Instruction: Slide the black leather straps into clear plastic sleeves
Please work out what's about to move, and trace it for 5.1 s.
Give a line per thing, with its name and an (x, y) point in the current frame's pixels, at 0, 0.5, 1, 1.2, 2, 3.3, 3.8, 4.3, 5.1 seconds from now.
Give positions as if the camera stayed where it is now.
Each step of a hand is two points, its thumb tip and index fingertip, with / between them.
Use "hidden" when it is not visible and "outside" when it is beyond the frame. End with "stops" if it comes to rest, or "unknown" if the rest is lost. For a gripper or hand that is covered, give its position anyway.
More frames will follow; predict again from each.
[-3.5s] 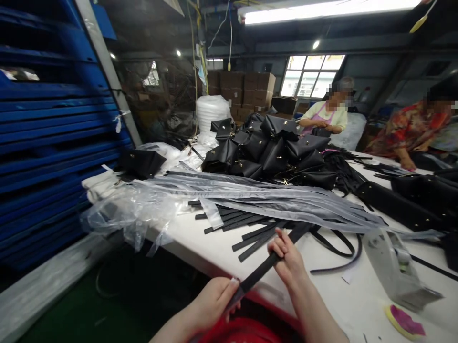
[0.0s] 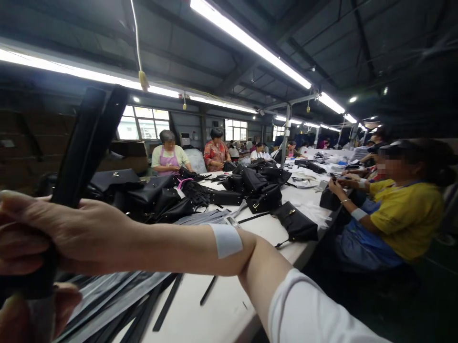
black leather straps: hidden (38, 283) (58, 268) (57, 279) outside (168, 334) (84, 267) (36, 312) hidden
clear plastic sleeve: hidden outside outside outside outside (168, 334) (84, 267) (36, 312) hidden

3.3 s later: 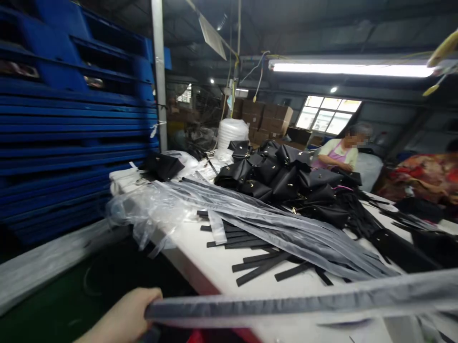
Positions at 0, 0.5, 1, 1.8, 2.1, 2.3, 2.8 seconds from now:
black leather straps: (308, 305) (276, 199) (260, 203) hidden hidden hidden hidden
clear plastic sleeve: (308, 305) (276, 199) (260, 203) hidden hidden hidden hidden
left hand: (150, 317)/(156, 321) (181, 174)/(174, 146) (203, 221)/(196, 204) outside outside outside outside

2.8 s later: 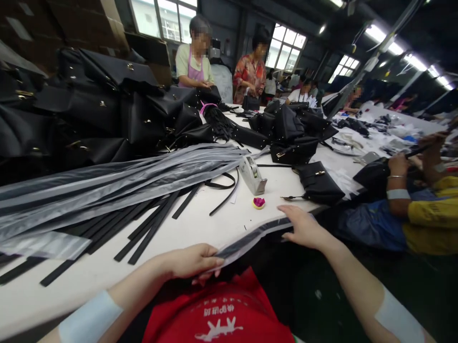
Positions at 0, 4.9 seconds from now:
black strap in plastic sleeve: (240, 248) (211, 246)
left hand: (227, 262)/(217, 278) (211, 228)/(217, 260)
right hand: (286, 234)/(276, 210) (224, 246)/(220, 238)

